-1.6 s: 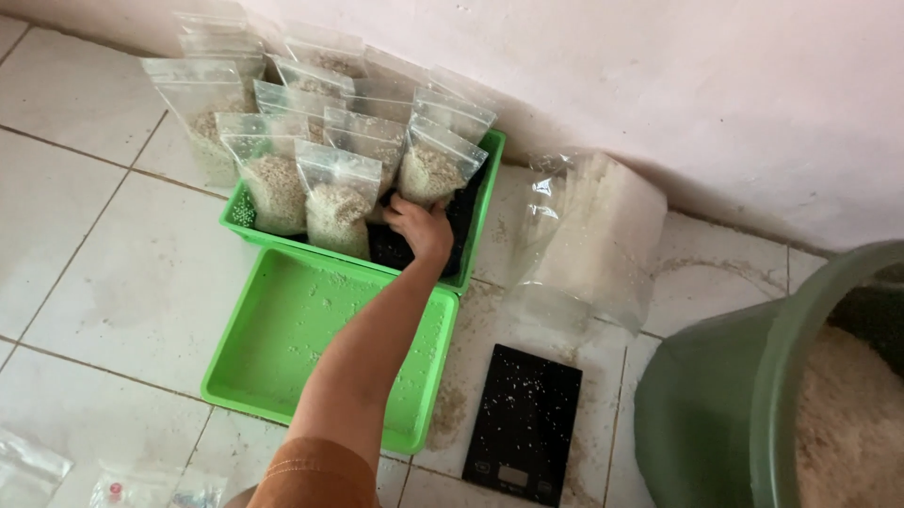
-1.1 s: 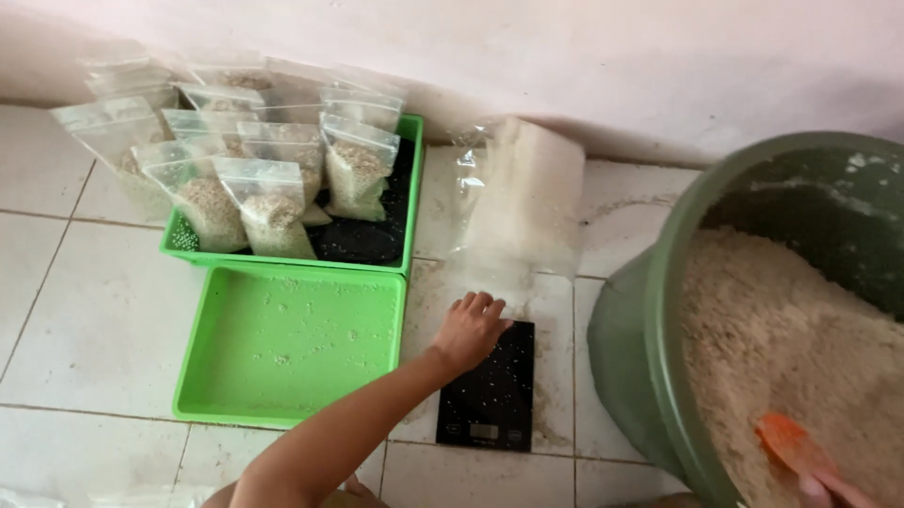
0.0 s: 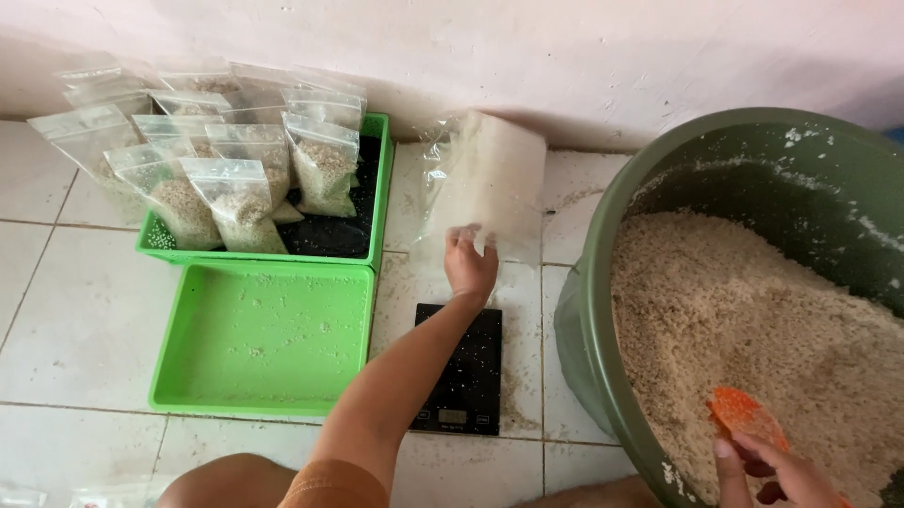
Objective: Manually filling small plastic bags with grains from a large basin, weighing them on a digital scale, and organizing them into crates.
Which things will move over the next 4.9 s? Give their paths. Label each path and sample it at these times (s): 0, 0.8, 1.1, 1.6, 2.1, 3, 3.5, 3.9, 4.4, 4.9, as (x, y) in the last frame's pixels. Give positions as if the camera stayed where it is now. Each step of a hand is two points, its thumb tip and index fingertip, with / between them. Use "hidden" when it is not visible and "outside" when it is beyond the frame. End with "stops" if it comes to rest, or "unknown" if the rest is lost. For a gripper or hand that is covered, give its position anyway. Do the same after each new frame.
clear zip bag: hidden hidden hidden (480, 202) (480, 238) (451, 385) (469, 450) (505, 445) (492, 478) (470, 500)
orange plastic spoon: (756, 428) (758, 424) (758, 423) (758, 424) (760, 430) (835, 461) stops
left hand: (490, 238)/(480, 231) (490, 240)/(476, 218) (494, 230)/(481, 214) (492, 230)/(495, 227) (470, 270)/(471, 271) (421, 433)/(422, 429) (424, 500)/(424, 497) (457, 499)/(445, 467) outside/(435, 460) outside/(412, 475)
right hand: (727, 449)/(737, 435) (726, 446)/(746, 439) (726, 447)/(748, 441) (727, 447)/(749, 440) (729, 450)/(747, 446) (646, 497)/(645, 503) (744, 505)/(742, 499) (572, 453)/(579, 419) (531, 489)/(535, 446) outside/(504, 489)

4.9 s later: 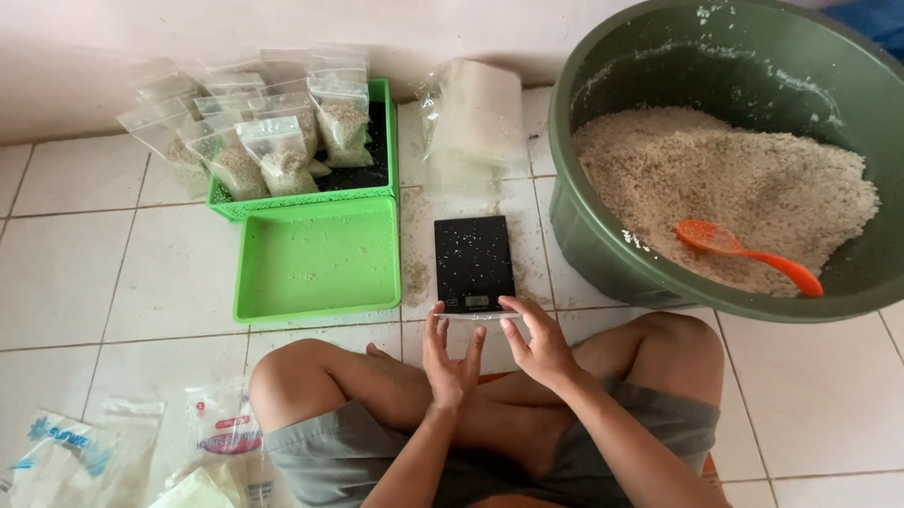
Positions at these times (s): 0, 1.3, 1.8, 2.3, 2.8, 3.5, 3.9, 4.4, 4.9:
clear zip bag: (477, 315) (498, 321) (517, 327) (525, 347) (529, 333) (538, 301) (562, 292) (573, 242) (692, 152)
orange plastic spoon: (740, 251) (740, 251) (740, 251) (740, 251) (740, 251) (740, 251) (740, 251) (740, 251) (735, 232)
left hand: (482, 328)/(434, 306) (496, 323)/(470, 313) (528, 340)/(497, 314) (516, 353)/(505, 319) (514, 348)/(501, 313) (537, 325)/(528, 325) (578, 330)/(545, 310) (596, 289)/(562, 251) (704, 194)/(727, 97)
right hand: (504, 322)/(500, 298) (537, 327)/(517, 325) (533, 353)/(520, 350) (539, 355)/(524, 328) (555, 327)/(558, 335) (567, 302)/(570, 302) (591, 284)/(592, 282) (606, 265)/(617, 246) (759, 236)/(765, 269)

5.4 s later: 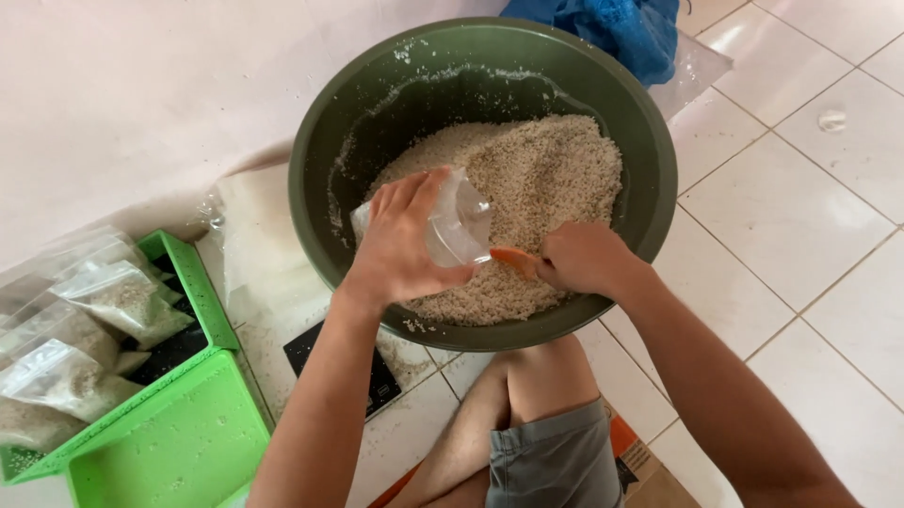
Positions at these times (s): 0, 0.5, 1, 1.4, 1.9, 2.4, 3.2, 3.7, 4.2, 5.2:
clear zip bag: (444, 220) (431, 207) (422, 204) (420, 202) (420, 206) (433, 213) (428, 227) (435, 220) stops
orange plastic spoon: (523, 261) (566, 164) (532, 178) (526, 165) (514, 237) (515, 272) (484, 214) (524, 179) (491, 272) (452, 209)
left hand: (477, 274)/(449, 169) (475, 251)/(424, 161) (469, 246)/(410, 157) (467, 244)/(406, 158) (469, 252)/(404, 156) (475, 267)/(428, 166) (469, 273)/(410, 158) (471, 263)/(417, 160) (471, 264)/(414, 159) (470, 259)/(411, 156)
right hand: (539, 256)/(571, 277) (591, 188)/(604, 192) (554, 187)/(574, 193) (549, 182)/(576, 190) (536, 236)/(556, 242) (539, 270)/(572, 288) (513, 226)/(539, 245) (563, 203)/(600, 218) (516, 262)/(541, 279) (478, 220)/(517, 240)

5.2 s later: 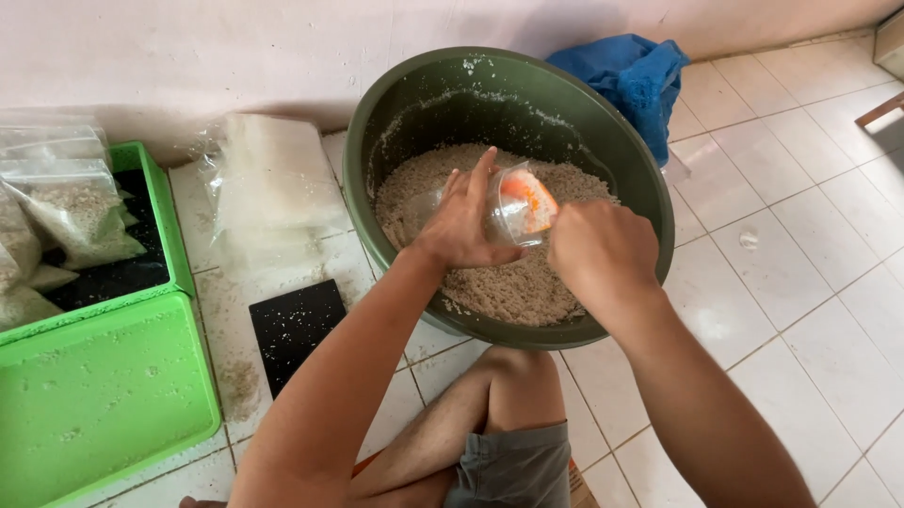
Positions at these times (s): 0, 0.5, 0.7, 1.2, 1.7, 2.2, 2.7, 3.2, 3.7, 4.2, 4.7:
orange plastic spoon: (534, 205) (613, 223) (546, 284) (560, 283) (580, 202) (550, 198) (571, 193) (561, 242) (565, 257) (564, 198) (560, 190)
right hand: (559, 220)/(578, 247) (641, 245)/(649, 260) (577, 293)/(592, 303) (587, 285)/(617, 306) (616, 223)/(620, 253) (580, 212)/(595, 242) (607, 215)/(617, 235) (592, 253)/(596, 264) (592, 267)/(609, 288) (595, 220)/(602, 240) (596, 209)/(601, 227)

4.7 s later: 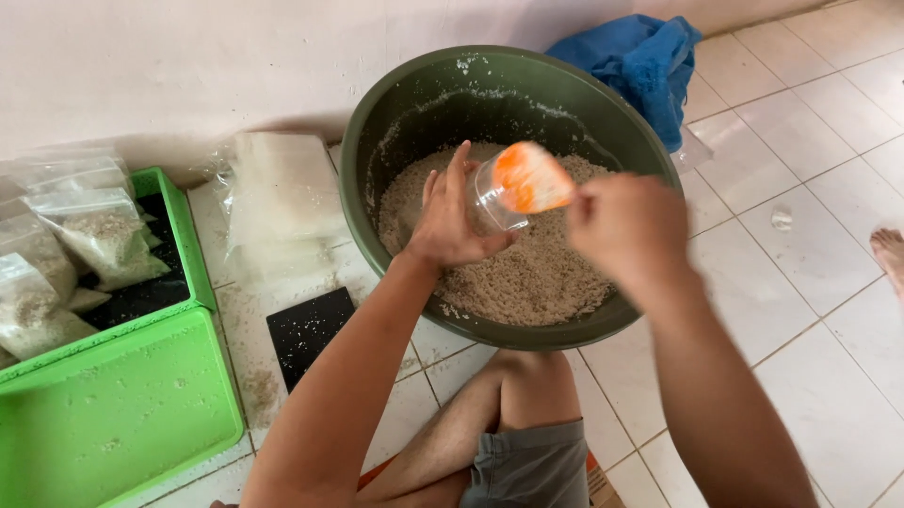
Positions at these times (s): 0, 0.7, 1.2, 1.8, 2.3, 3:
clear zip bag: (490, 196) (491, 192) (493, 193) (489, 194) (457, 180) (477, 185)
orange plastic spoon: (542, 182) (556, 274) (551, 274) (596, 218) (597, 162) (533, 166)
left hand: (512, 239)/(466, 145) (510, 231)/(465, 140) (513, 230)/(466, 141) (505, 234)/(462, 140) (491, 204)/(412, 132) (504, 223)/(443, 134)
right hand: (578, 199)/(589, 217) (574, 273)/(597, 296) (574, 280)/(588, 290) (633, 236)/(635, 239) (645, 188)/(640, 196) (571, 187)/(576, 199)

